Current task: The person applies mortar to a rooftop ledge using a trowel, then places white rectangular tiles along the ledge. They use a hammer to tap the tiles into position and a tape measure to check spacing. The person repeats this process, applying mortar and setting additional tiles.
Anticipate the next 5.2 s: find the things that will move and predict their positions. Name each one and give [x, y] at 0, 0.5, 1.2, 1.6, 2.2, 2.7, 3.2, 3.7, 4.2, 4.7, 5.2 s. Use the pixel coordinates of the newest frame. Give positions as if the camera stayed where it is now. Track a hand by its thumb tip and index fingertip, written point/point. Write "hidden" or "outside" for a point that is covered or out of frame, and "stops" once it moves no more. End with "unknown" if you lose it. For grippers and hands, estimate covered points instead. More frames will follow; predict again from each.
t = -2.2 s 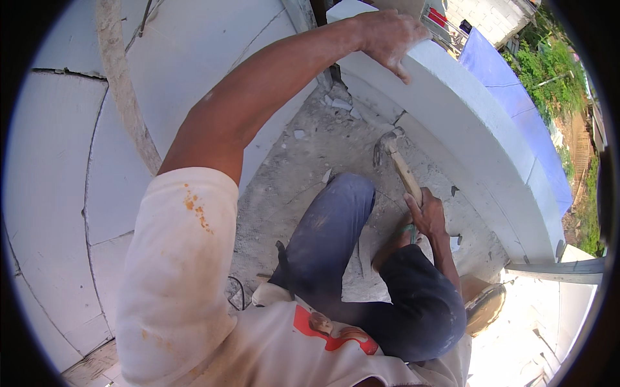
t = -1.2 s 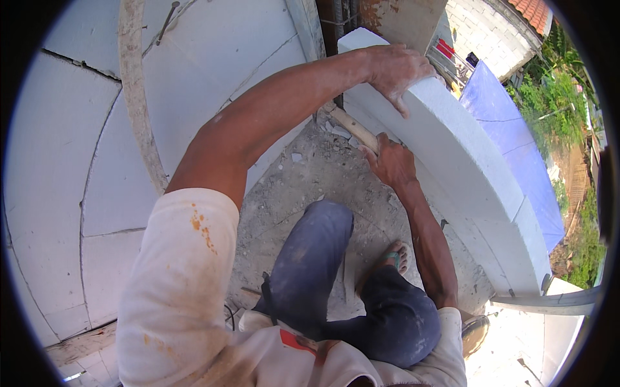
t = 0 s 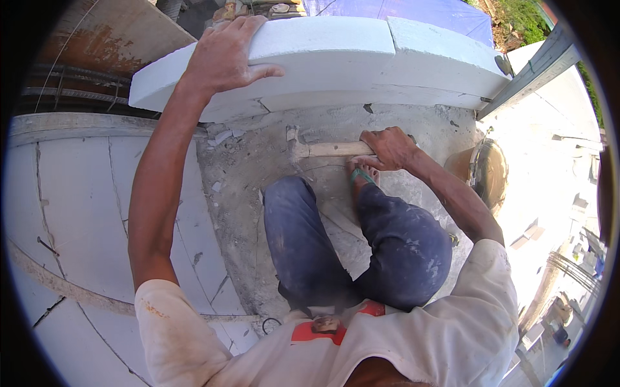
claw hammer with wooden handle: [326, 150] [370, 115] [370, 131] [279, 135] [246, 124] [268, 115] [293, 134] [448, 56] [408, 42] [292, 39] [230, 15]
left hand: [276, 75]/[262, 14] [274, 70]/[257, 17] [276, 70]/[255, 17] [283, 65]/[261, 16] [282, 65]/[256, 12] [279, 66]/[255, 11] [278, 66]/[257, 16] [284, 65]/[262, 12] [287, 66]/[266, 15] [163, 99]/[132, 103] [154, 96]/[136, 99]
right hand: [356, 159]/[369, 141] [394, 134]/[409, 119] [391, 152]/[402, 141] [304, 145]/[315, 125] [268, 128]/[278, 106] [286, 128]/[299, 107] [315, 160]/[323, 139] [445, 97]/[452, 57] [425, 82]/[424, 36] [320, 73]/[309, 24] [252, 42]/[241, 4]

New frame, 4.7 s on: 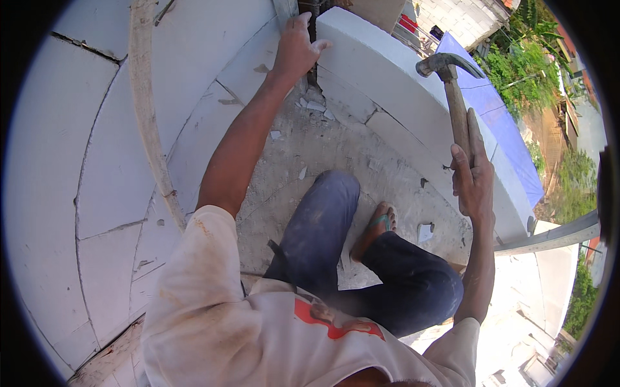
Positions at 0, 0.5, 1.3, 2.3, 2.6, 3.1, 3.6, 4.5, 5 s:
claw hammer with wooden handle: [457, 111] [443, 63] [493, 129] hidden hidden hidden [368, 314] stops
pointed steel mortar trowel: hidden hidden hidden [443, 310] [443, 310] [443, 310] [437, 298] [463, 309] [458, 304]
left hand: [330, 43]/[309, 18] [321, 32]/[308, 19] [406, 77]/[408, 38] [418, 97]/[434, 67] [409, 90]/[426, 61] [408, 89]/[426, 62] [401, 109]/[415, 80] [365, 213]/[369, 188] [365, 212]/[369, 187]
right hand: [459, 144]/[472, 114] [445, 92]/[454, 64] [488, 159]/[502, 130] [383, 308]/[387, 304] [329, 323]/[332, 321] [411, 314]/[416, 314] [432, 290]/[435, 292] [466, 312]/[465, 311] [437, 305]/[437, 304]

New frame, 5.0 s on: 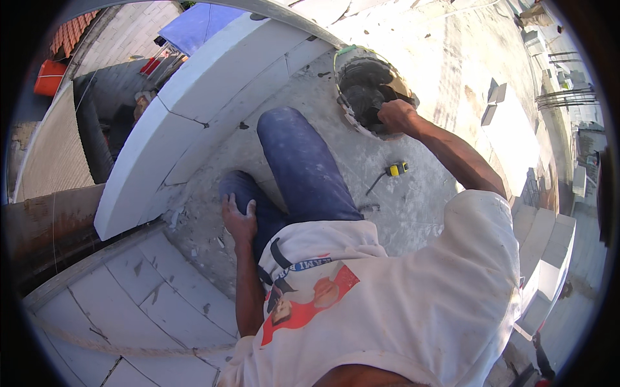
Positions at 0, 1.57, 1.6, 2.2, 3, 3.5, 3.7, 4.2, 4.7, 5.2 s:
pointed steel mortar trowel: [389, 98] [239, 92] [237, 91] [250, 102] [177, 160] [387, 115] [385, 102] [380, 117] [283, 87] [183, 152]
right hand: [389, 120]/[390, 119] [273, 120]/[272, 101] [271, 117]/[269, 97] [250, 133]/[249, 125] [219, 170]/[216, 155] [392, 114]/[400, 113] [393, 109]/[397, 110] [394, 129]/[400, 133] [311, 121]/[302, 121] [218, 163]/[216, 148]

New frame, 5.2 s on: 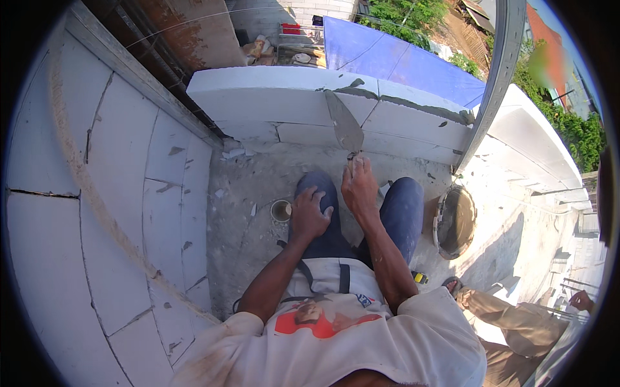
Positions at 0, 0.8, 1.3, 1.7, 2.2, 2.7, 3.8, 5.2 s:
pointed steel mortar trowel: [347, 130] [441, 189] [455, 232] [444, 241] [448, 197] [318, 76] [449, 228] [462, 120]
left hand: [331, 209]/[322, 192] [324, 206]/[318, 190] [318, 206]/[314, 190] [318, 205]/[314, 188] [323, 207]/[317, 190] unknown
right hand: [348, 163]/[357, 153] [430, 216]/[436, 217] [454, 246]/[452, 247] [447, 255]/[448, 255] [444, 222]/[438, 224] [357, 104]/[356, 89] [446, 238]/[448, 240] [468, 159]/[470, 156]

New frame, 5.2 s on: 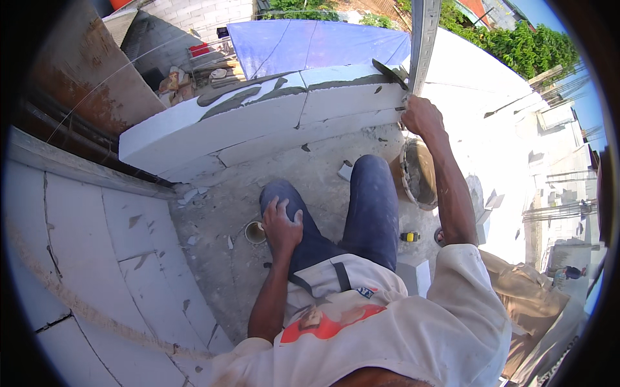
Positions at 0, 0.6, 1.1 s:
pointed steel mortar trowel: [392, 77] [268, 81] [431, 170]
right hand: [412, 112]/[413, 109] [312, 106]/[313, 103] [435, 186]/[440, 187]

